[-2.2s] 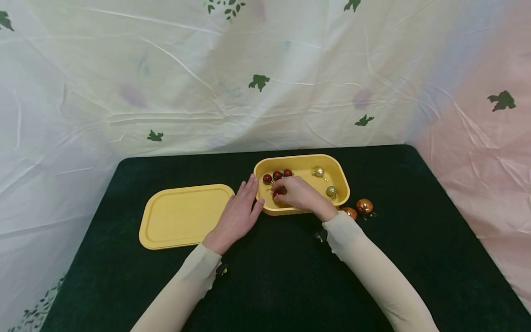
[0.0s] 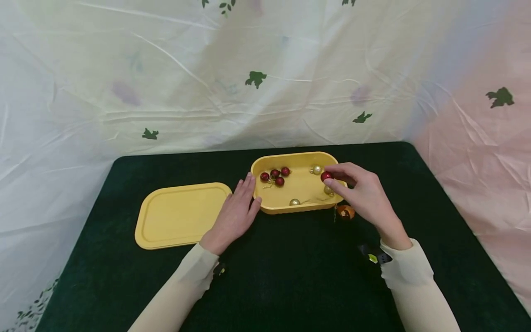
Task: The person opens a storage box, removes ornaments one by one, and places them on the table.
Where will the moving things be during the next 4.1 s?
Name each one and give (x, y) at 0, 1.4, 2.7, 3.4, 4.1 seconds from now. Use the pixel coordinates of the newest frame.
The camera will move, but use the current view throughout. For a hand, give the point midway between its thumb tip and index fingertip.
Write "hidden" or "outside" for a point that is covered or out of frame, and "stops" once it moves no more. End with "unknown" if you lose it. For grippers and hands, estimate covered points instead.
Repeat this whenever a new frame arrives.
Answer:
small shiny red ball ornament: (326, 176) (385, 189) (379, 200) stops
right hand: (326, 176) (385, 187) (377, 198) (374, 199) (377, 184)

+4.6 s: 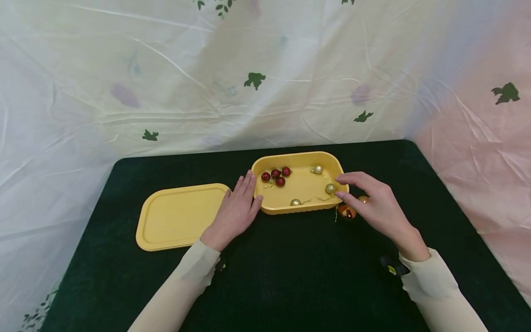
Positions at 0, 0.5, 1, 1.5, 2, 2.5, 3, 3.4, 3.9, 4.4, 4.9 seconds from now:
small gold ball ornament: (295, 203) (295, 203) (295, 203) (295, 203) (295, 203) (294, 203) (295, 200) (296, 193) (308, 183) (327, 177) (351, 178)
right hand: (338, 188) (311, 185) (301, 188) (296, 192) (292, 197) (292, 201) (293, 199) (295, 191) (308, 181) (329, 175) (354, 175)

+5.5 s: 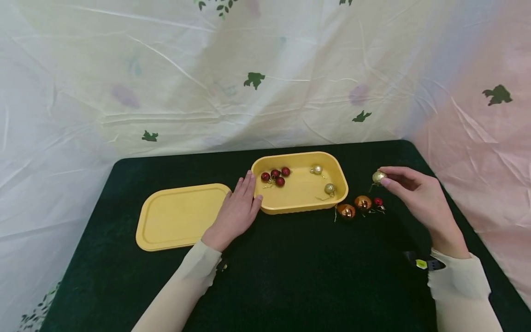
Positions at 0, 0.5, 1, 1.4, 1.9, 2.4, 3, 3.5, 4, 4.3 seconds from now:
small gold ball ornament: (378, 177) (390, 186) (395, 192) (394, 193) (391, 197) stops
right hand: (381, 175) (394, 182) (399, 188) (397, 190) (391, 193) (389, 195) (389, 196) (392, 189) (376, 178) (351, 175)

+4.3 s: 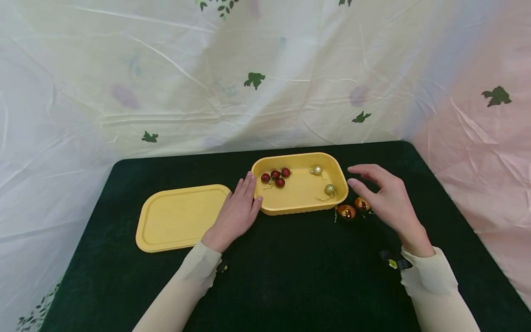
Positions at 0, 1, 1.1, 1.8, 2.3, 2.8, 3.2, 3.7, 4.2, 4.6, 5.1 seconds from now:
small dark red ball ornament: (280, 183) (280, 183) (280, 183) (280, 183) (280, 183) (280, 183) (279, 184) (285, 181) (294, 181) (307, 179) (325, 177)
right hand: (351, 175) (293, 177) (290, 175) (279, 177) (278, 180) (278, 184) (278, 184) (284, 182) (294, 180) (308, 179) (326, 177)

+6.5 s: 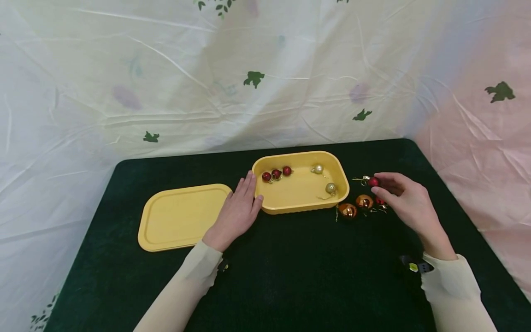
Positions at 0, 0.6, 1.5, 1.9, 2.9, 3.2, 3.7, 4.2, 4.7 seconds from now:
small dark red ball ornament: (373, 183) (395, 189) (412, 196) (412, 198) stops
right hand: (375, 181) (396, 188) (412, 194) (411, 196) (408, 198) (407, 198) (416, 189) (395, 181) (347, 179)

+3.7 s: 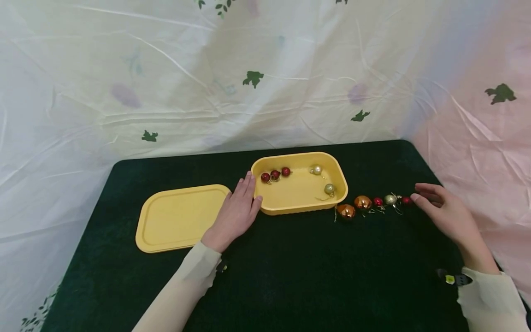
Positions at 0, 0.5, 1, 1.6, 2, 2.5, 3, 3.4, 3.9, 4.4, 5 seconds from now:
small dark red ball ornament: (285, 172) (285, 172) (285, 172) (285, 172) (285, 172) (285, 172) (285, 172) (287, 174) (290, 177) (292, 174) (302, 174)
right hand: (414, 190) (394, 182) (345, 179) (304, 173) (293, 172) (287, 172) (283, 173) (284, 175) (285, 178) (291, 174) (300, 174)

